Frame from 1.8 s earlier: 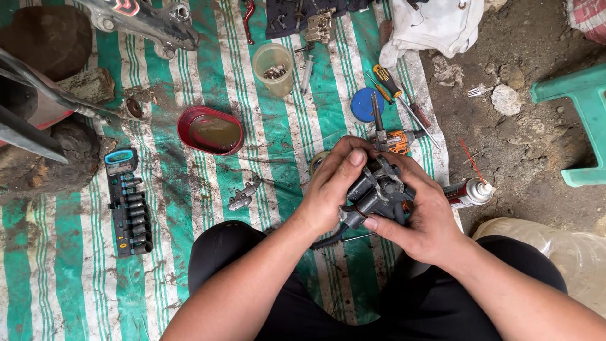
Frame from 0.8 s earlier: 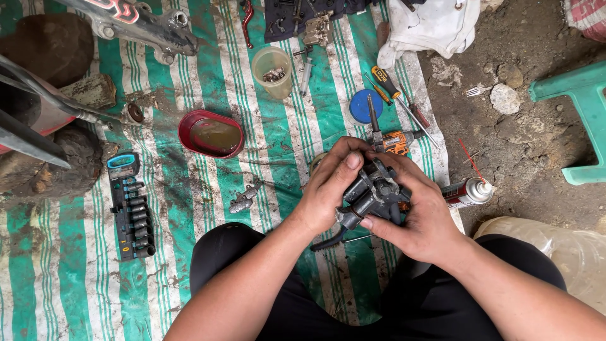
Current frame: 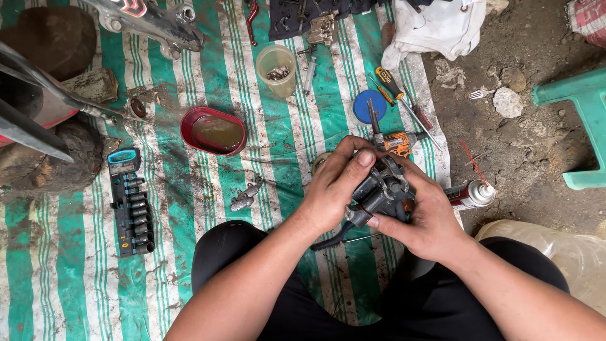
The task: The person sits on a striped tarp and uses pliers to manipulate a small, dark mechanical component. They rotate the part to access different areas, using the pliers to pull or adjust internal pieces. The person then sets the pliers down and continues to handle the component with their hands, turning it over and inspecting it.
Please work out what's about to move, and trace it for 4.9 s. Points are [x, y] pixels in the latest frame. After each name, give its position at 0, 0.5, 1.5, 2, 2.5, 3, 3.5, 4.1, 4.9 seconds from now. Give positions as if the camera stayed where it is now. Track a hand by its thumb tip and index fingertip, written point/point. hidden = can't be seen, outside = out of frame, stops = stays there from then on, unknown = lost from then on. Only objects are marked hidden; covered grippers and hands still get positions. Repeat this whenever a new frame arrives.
dark metal brake master cylinder: [379, 191] [372, 184] [369, 174] [371, 175] [372, 173] [372, 172] [371, 170] [370, 170] [374, 176]
long-nose pliers with dark gray handles: [378, 136] [374, 137] [372, 134] [377, 133] [376, 134] [376, 133] [375, 132] [382, 205] [383, 209]
left hand: [367, 156]/[376, 157] [362, 145]/[370, 155] [375, 185]/[375, 142] [378, 192]/[378, 144] [378, 188]/[378, 142] [378, 189]/[378, 141] [379, 187]/[378, 139] [372, 182]/[370, 142] [366, 184]/[373, 137]
right hand: [373, 224]/[375, 168] [367, 215]/[372, 177] [375, 195]/[370, 151] [377, 198]/[371, 152] [379, 195]/[371, 151] [380, 193]/[370, 151] [383, 197]/[373, 152] [381, 183]/[371, 153] [391, 181]/[377, 155]

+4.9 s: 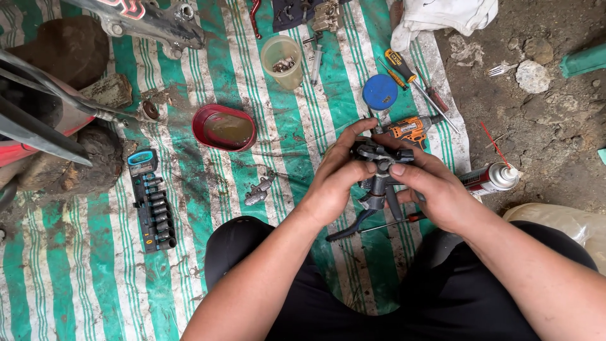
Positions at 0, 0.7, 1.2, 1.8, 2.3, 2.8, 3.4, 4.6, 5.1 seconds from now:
dark metal brake master cylinder: [380, 167] [389, 172] [393, 173] [397, 175] [396, 178] [386, 174] [388, 175] [339, 157] [335, 164]
long-nose pliers with dark gray handles: [392, 201] [426, 187] [429, 190] [431, 190] [430, 190] [395, 208] [395, 207] [442, 168] [441, 241]
left hand: [370, 176]/[377, 127] [381, 158]/[385, 136] [385, 154]/[386, 135] [391, 158]/[389, 139] [393, 162]/[381, 140] [374, 148]/[389, 144] [382, 152]/[390, 140] [322, 122]/[334, 145] [329, 113]/[314, 157]
right hand: [399, 171]/[384, 145] [409, 165]/[383, 142] [412, 170]/[387, 145] [415, 170]/[388, 151] [413, 169]/[387, 159] [404, 175]/[391, 145] [401, 177]/[392, 147] [442, 182]/[427, 157] [445, 259]/[414, 226]

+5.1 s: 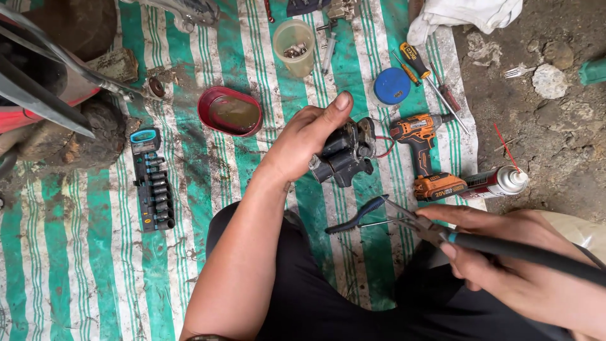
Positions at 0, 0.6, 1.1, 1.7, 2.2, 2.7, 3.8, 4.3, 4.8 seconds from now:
dark metal brake master cylinder: [345, 152] [366, 167] [356, 170] [361, 187] [357, 187] [356, 193] [357, 197] stops
long-nose pliers with dark gray handles: [449, 237] [444, 219] [435, 201] [416, 205] [410, 199] [412, 191] [403, 190] [407, 188] [409, 191]
left hand: [342, 97]/[323, 144] [376, 154]/[373, 158] [359, 152]/[366, 159] [368, 173]/[373, 177] [367, 170]/[365, 175] [368, 173]/[365, 183] [372, 182]/[368, 190] stops
right hand: [452, 255]/[421, 220] [437, 238]/[468, 256] [433, 215]/[419, 194] [417, 216]/[411, 205] [414, 211]/[407, 198] [408, 201]/[407, 197] [408, 202]/[407, 205] stops

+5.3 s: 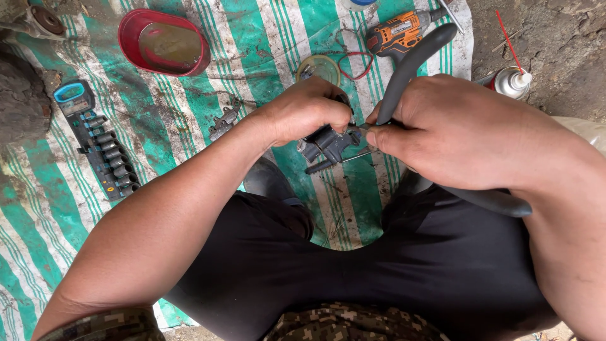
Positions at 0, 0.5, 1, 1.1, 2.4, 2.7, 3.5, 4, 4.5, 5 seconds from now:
dark metal brake master cylinder: [329, 140] [329, 139] [332, 139] [331, 140] [336, 148] [346, 139] [343, 113] [354, 120] [346, 107] [355, 116]
long-nose pliers with dark gray handles: [381, 124] [388, 124] [383, 125] [384, 126] [437, 123] [438, 71] [399, 73] [395, 83] [380, 70] [390, 81]
left hand: [345, 120]/[339, 130] [345, 119]/[340, 127] [345, 117]/[341, 127] [345, 118]/[342, 128] [350, 135]/[354, 134] [352, 98]/[357, 119] [292, 87]/[343, 87] [329, 86]/[354, 81] [304, 41]/[345, 32] [351, 78]/[363, 71]
right hand: [384, 140]/[383, 139] [392, 141]/[384, 130] [387, 140]/[384, 141] [388, 141]/[388, 143] [438, 138]/[428, 128] [441, 83]/[401, 51] [373, 139]/[367, 63] [384, 120]/[369, 75] [366, 106]/[354, 68] [358, 121]/[363, 75]

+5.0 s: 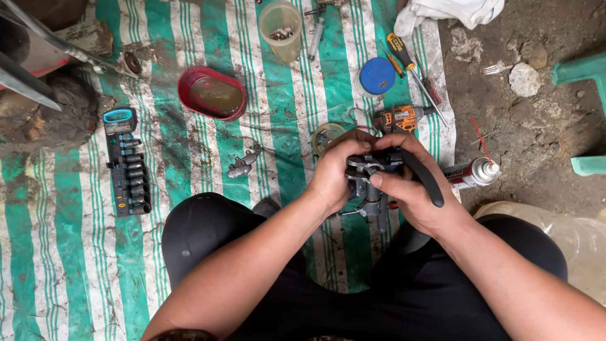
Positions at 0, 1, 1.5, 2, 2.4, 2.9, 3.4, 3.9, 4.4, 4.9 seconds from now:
dark metal brake master cylinder: [367, 176] [369, 176] [366, 175] [366, 176] [367, 173] [377, 182] [370, 190] [370, 187] [371, 188] [364, 188]
long-nose pliers with dark gray handles: [400, 154] [398, 151] [392, 148] [390, 148] [390, 147] [392, 152] [389, 157] [388, 157] [385, 156] [384, 160]
left hand: [369, 146]/[378, 142] [364, 151]/[371, 124] [361, 149]/[370, 131] [361, 148]/[371, 134] [362, 145]/[368, 150] [349, 107]/[372, 150] [353, 126]/[367, 166] [353, 121]/[365, 166] [348, 120]/[364, 165] [345, 129]/[358, 167]
right hand: [372, 180]/[378, 146] [367, 177]/[371, 135] [369, 175]/[367, 135] [374, 173]/[369, 136] [372, 170]/[369, 138] [401, 181]/[374, 141] [378, 189]/[368, 147] [386, 186]/[370, 146] [388, 184]/[366, 144] [379, 190]/[364, 151]

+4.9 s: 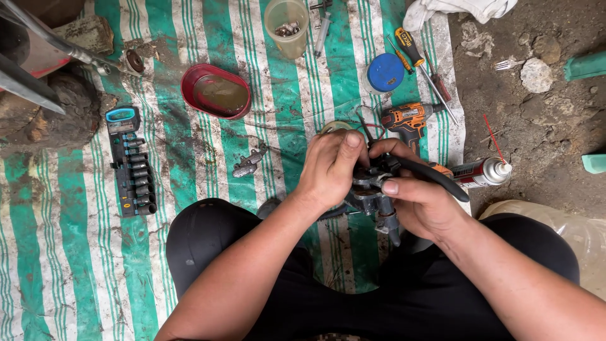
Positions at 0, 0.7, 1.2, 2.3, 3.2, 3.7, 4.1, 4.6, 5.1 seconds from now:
dark metal brake master cylinder: [370, 189] [371, 192] [388, 166] [377, 140] [386, 159] [379, 156] [380, 156] [385, 161] [380, 157]
long-nose pliers with dark gray handles: [391, 161] [388, 163] [418, 149] [382, 188] [386, 198] stops
left hand: [352, 130]/[363, 167] [358, 134]/[363, 164] [386, 174]/[397, 142] [342, 115]/[371, 107] [364, 128]/[384, 122] [352, 111]/[375, 125] [355, 112]/[377, 125] [365, 131]/[385, 120] [360, 123]/[381, 121]
right hand: [387, 191]/[370, 151] [393, 193]/[373, 151] [390, 186]/[396, 141] [400, 136]/[370, 144] [409, 150]/[370, 161] [401, 156]/[364, 165] [402, 156]/[362, 166] [405, 150]/[364, 158] [403, 158]/[365, 160]

